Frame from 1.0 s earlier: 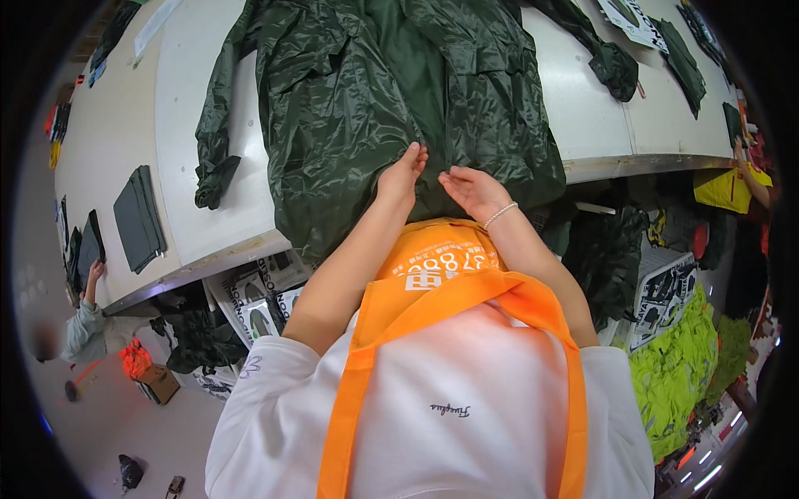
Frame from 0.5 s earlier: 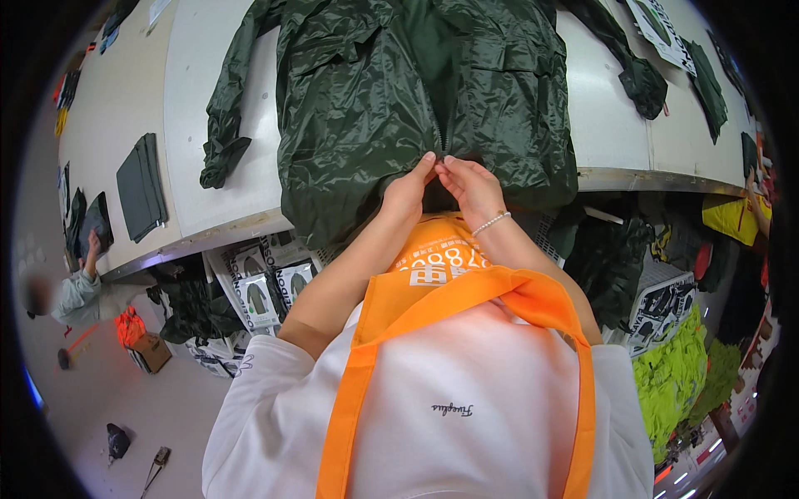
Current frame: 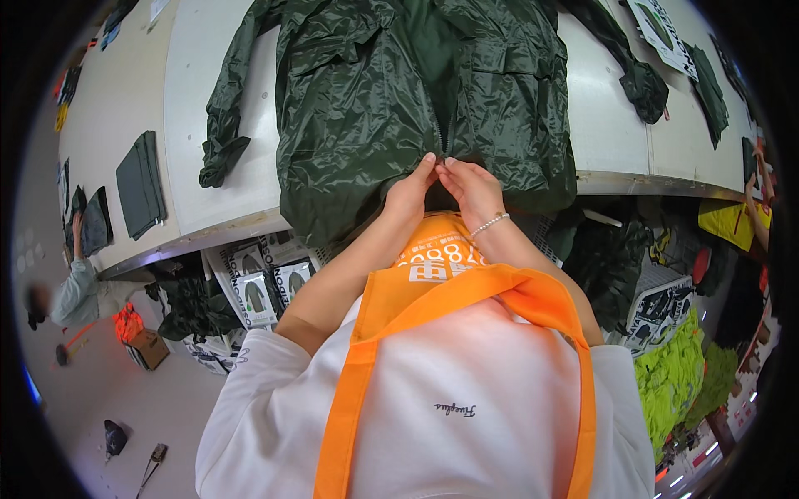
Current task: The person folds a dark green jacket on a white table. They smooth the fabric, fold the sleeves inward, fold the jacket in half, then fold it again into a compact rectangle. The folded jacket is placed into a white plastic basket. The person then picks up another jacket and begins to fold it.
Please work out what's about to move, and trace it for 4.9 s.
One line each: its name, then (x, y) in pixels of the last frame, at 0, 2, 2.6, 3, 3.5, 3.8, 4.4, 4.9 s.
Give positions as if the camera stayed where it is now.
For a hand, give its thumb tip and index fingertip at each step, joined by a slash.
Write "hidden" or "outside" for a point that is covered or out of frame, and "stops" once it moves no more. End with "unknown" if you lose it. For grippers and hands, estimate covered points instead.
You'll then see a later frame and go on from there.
dark green jacket: (424, 75) (432, 46) (414, 38) (402, 22) (405, 14) (430, 20) (411, 12) outside
small pink thread snips: (667, 114) (667, 114) (667, 114) (667, 114) (667, 114) (667, 114) (585, 5) outside
left hand: (431, 156)/(438, 159) (454, 164)/(402, 115) (381, 105)/(375, 106) outside outside outside outside outside
right hand: (449, 161)/(449, 162) (442, 114)/(442, 111) outside outside outside outside (642, 54)/(644, 48) outside

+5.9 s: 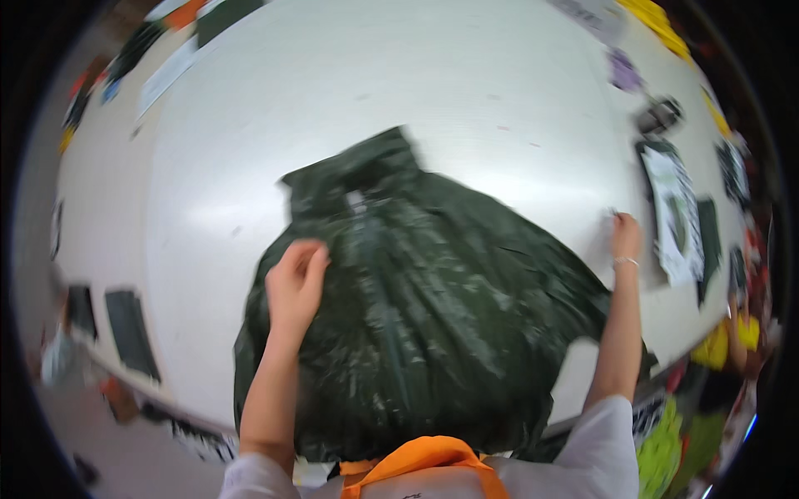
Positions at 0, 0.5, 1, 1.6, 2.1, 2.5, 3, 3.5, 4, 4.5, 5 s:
dark green jacket: (399, 312) (381, 320) (375, 323) (376, 322) (383, 342) (382, 357) (390, 370) (407, 345) (397, 331) (393, 321) (399, 346)
small pink thread snips: (612, 218) (620, 258) (620, 258) (620, 258) (620, 258) (620, 258) (620, 258) (620, 258) hidden hidden hidden
left hand: (319, 252)/(318, 247) (355, 227)/(325, 238) (351, 228)/(351, 237) (362, 227)/(360, 237) (376, 317)/(365, 331) (379, 316)/(376, 341) (335, 401)/(316, 383) (315, 391)/(290, 368) (388, 327)/(366, 328) (385, 322)/(387, 335) (390, 389)/(382, 388)
right hand: (609, 214)/(613, 210) (389, 236)/(399, 220) (366, 230)/(366, 223) (371, 230)/(370, 225) (400, 343)/(411, 342) (384, 346)/(391, 340) (396, 343)/(401, 339) (522, 354)/(558, 332) (416, 340)/(423, 332) (393, 344)/(400, 339) (413, 374)/(422, 370)

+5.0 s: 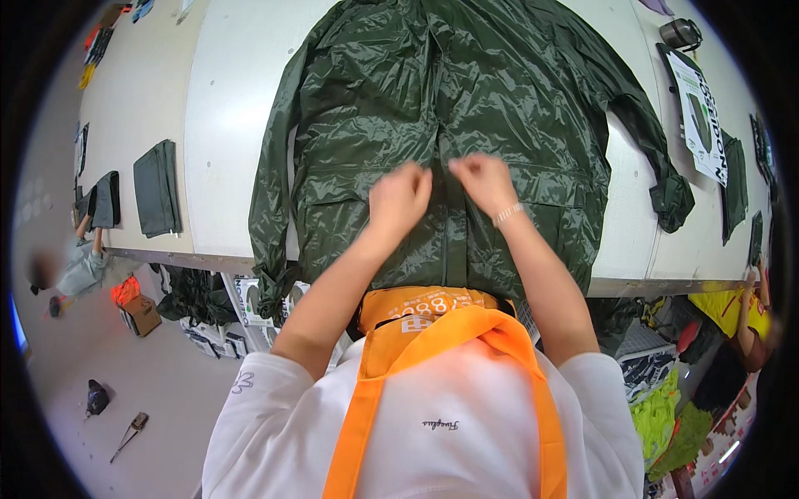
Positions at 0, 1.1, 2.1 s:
dark green jacket: (443, 119) (440, 137) (440, 130)
left hand: (428, 176)/(419, 180) (427, 259)/(417, 232) (432, 245)/(414, 253)
right hand: (452, 165)/(461, 169) (465, 237)/(477, 214) (445, 258)/(450, 249)

